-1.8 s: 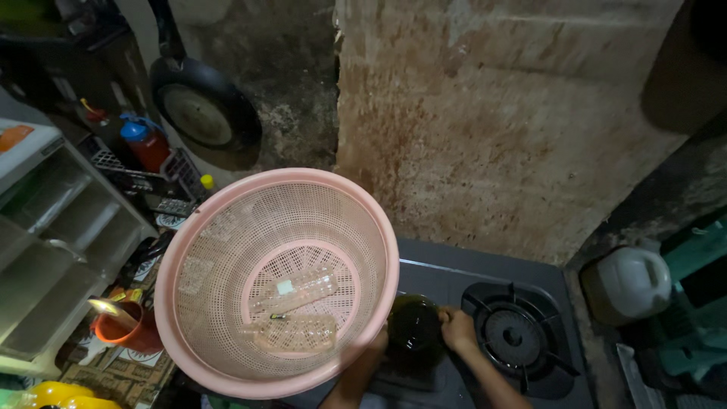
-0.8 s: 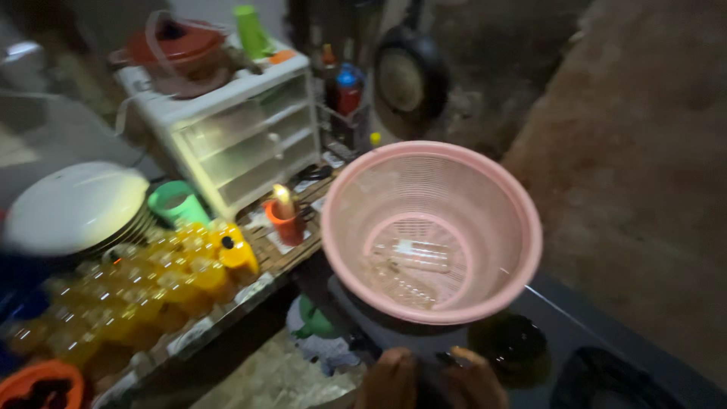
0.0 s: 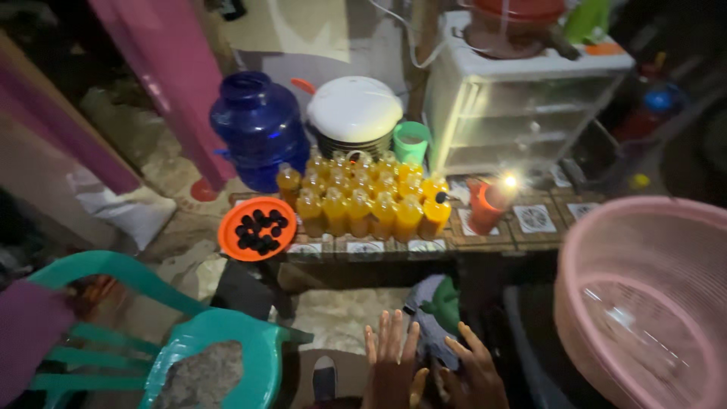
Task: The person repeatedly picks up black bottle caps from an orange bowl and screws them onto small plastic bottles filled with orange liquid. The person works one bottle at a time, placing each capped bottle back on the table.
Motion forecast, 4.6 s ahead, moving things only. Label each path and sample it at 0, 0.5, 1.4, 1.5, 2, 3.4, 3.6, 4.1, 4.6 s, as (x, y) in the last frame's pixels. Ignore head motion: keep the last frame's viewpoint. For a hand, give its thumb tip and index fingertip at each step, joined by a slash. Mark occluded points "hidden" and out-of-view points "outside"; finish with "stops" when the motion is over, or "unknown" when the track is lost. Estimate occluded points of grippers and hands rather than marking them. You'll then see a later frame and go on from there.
left hand: (426, 369)/(414, 324) (322, 280)/(307, 246) (269, 253)/(266, 250) (270, 243)/(267, 240) (327, 226)/(324, 216) (321, 216)/(307, 201) (323, 216)/(308, 200) (327, 219)/(315, 204) (327, 220)/(314, 203)
right hand: (444, 368)/(450, 339) (328, 278)/(327, 252) (309, 252)/(308, 248) (311, 245)/(311, 241) (338, 224)/(338, 215) (322, 216)/(309, 201) (317, 211)/(312, 198) (315, 204)/(304, 199) (319, 206)/(307, 200)

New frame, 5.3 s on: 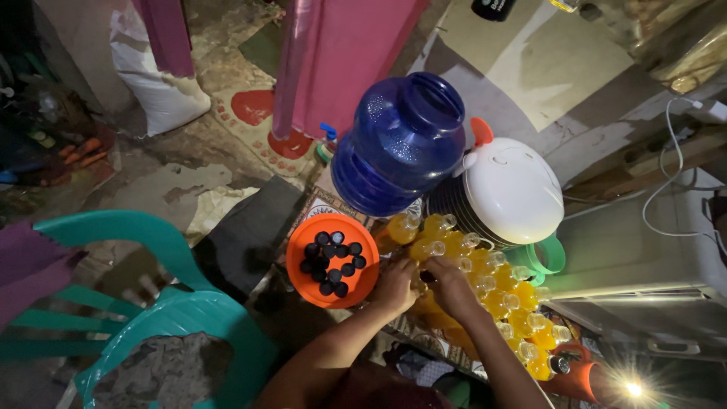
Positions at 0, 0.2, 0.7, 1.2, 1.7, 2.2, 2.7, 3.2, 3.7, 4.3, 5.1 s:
small bottle of orange liquid: (421, 285) (424, 285) (423, 288) (422, 286) (423, 285) (421, 283) (406, 278) stops
black bottle cap: hidden hidden hidden hidden hidden hidden hidden hidden (424, 226) (409, 217) (408, 216)
left hand: (415, 291)/(416, 263) (416, 292)/(416, 262) (419, 292)/(417, 262) (419, 294)/(418, 265) (418, 294)/(417, 263) (418, 293)/(407, 253) (349, 289)/(346, 286) (383, 246)/(386, 239) (398, 224)/(398, 209) stops
right hand: (428, 283)/(423, 268) (423, 287)/(425, 264) (431, 284)/(424, 271) (426, 280)/(428, 273) (426, 289)/(428, 263) (425, 286)/(437, 260) (415, 292)/(418, 282) (406, 275)/(412, 254) (419, 236)/(421, 215) (412, 223)/(405, 207) (406, 225)/(413, 212)

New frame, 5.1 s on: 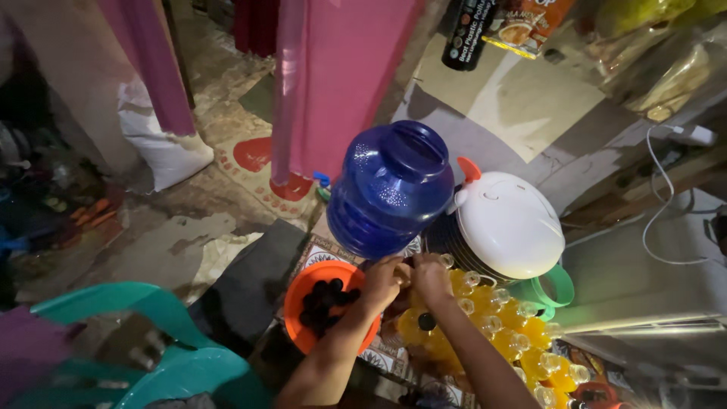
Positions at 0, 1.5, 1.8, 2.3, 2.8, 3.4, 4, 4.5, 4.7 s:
black bottle cap: hidden hidden hidden hidden hidden hidden (355, 296) (379, 317) (421, 339)
left hand: (399, 277)/(401, 258) (402, 275)/(404, 256) (416, 280)/(404, 260) (412, 279)/(402, 263) (407, 277)/(415, 258) (414, 290)/(414, 264) (412, 283)/(416, 263) (416, 278)/(422, 254) (406, 301)/(412, 286)
right hand: (408, 272)/(414, 258) (407, 283)/(415, 255) (437, 307)/(450, 279) (484, 376)/(503, 349) (487, 317)/(504, 303) (406, 340)/(409, 329) (343, 312)/(351, 298) (374, 322)/(384, 314) (416, 348)/(425, 346)

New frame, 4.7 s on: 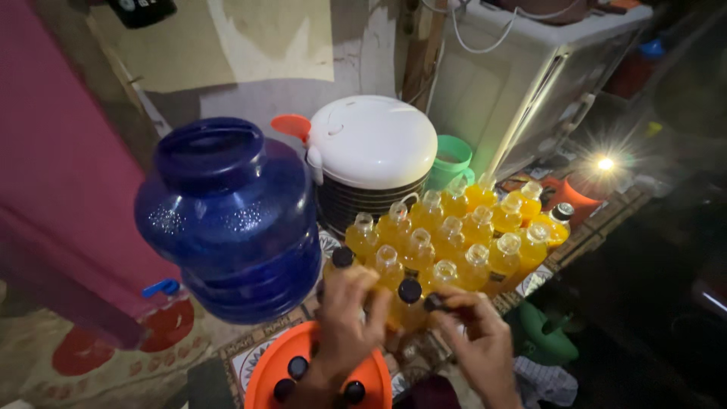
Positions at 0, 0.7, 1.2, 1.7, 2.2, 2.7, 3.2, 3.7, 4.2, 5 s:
orange bowl: (318, 377) (324, 378) (268, 404) (290, 403) (346, 384) (372, 361) stops
small bottle of orange liquid: (406, 309) (412, 305) (362, 322) (316, 296) (315, 284) stops
small bottle of orange liquid: (438, 283) (438, 283) (438, 283) (438, 283) (438, 283) (438, 283) (453, 275) stops
black bottle cap: (409, 291) (421, 281) (365, 296) (312, 268) (310, 260) stops
black bottle cap: (434, 302) (408, 331) (391, 349) (401, 345) (412, 341) (423, 337) (463, 257) (461, 260) stops
left hand: (383, 287)/(372, 267) (272, 365)/(272, 346) (214, 391)/(214, 378) (235, 397)/(237, 381) (290, 382)/(292, 371) (349, 338)/(340, 315) (460, 278)/(444, 237) (457, 279)/(448, 255) stops
right hand: (439, 316)/(445, 303) (413, 336)/(434, 310) (362, 351)/(382, 318) (324, 327)/(339, 310) (389, 325)/(393, 313) (420, 342)/(424, 322) (464, 270)/(461, 242) (467, 273)/(451, 250) (463, 274)/(447, 250) (458, 278)/(452, 242)

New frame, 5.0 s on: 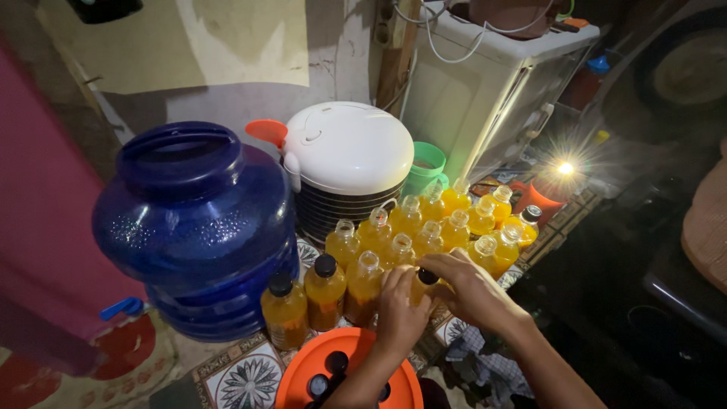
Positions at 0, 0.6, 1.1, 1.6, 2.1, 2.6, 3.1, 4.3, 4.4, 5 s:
orange bowl: (349, 383) (349, 383) outside (438, 387) (410, 379) (414, 379) stops
small bottle of orange liquid: (421, 292) (427, 294) (419, 304) (310, 376) (292, 379) stops
small bottle of orange liquid: (365, 287) (365, 287) (365, 287) (365, 287) (365, 287) (365, 287) (368, 286) (403, 298) (410, 311) (415, 325)
black bottle cap: (427, 275) (428, 275) (417, 285) (306, 348) (288, 361) stops
left hand: (428, 292)/(414, 269) (440, 292)/(414, 270) (427, 299)/(411, 282) (323, 356)/(313, 336) (315, 360)/(285, 328) (411, 391)/(404, 376) (396, 295)/(380, 258) (398, 296)/(411, 256) (406, 307)/(418, 268) (427, 322)/(419, 290)
right hand: (429, 292)/(421, 257) (420, 360)/(431, 341) (492, 394)/(487, 381) (492, 376)/(485, 371) (460, 367)/(456, 365) (454, 350)/(456, 332) (394, 356)/(393, 336) (403, 346)/(403, 329) (410, 339)/(410, 327) (454, 306)/(451, 289)

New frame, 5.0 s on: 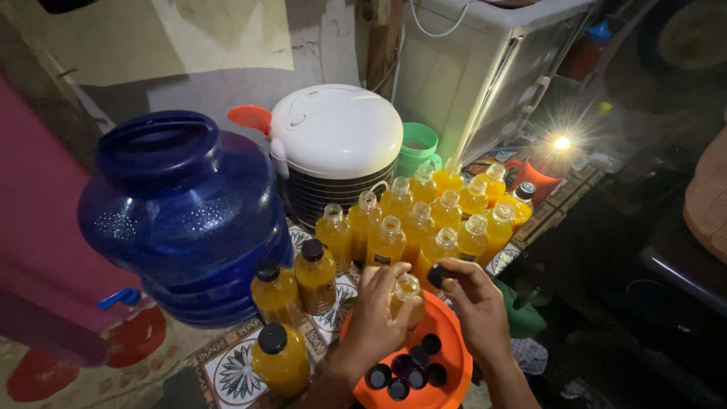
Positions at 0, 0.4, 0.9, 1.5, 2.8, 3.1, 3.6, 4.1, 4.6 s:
orange bowl: (409, 354) (409, 354) (409, 354) (409, 354) (412, 352) (416, 353) (431, 360) (423, 361) (453, 353)
small bottle of orange liquid: (406, 302) (402, 296) (409, 302) (410, 301) (392, 285) (369, 281) (345, 302) (337, 306) (337, 306)
black bottle cap: (437, 275) (409, 280) (414, 281) (413, 282) (387, 266) (367, 262) (341, 285) stops
left hand: (415, 299)/(408, 267) (418, 305)/(403, 268) (422, 319)/(410, 271) (425, 314)/(405, 275) (412, 289)/(384, 254) (390, 288)/(357, 251) (366, 298)/(334, 278) (373, 309)/(332, 290) (388, 351)/(358, 314)
right hand: (444, 283)/(442, 266) (420, 288)/(412, 270) (404, 293)/(423, 278) (420, 292)/(410, 275) (450, 313)/(461, 294) (453, 329)/(458, 306) (470, 334)/(474, 313) (467, 333)/(470, 315) (496, 329)/(494, 313)

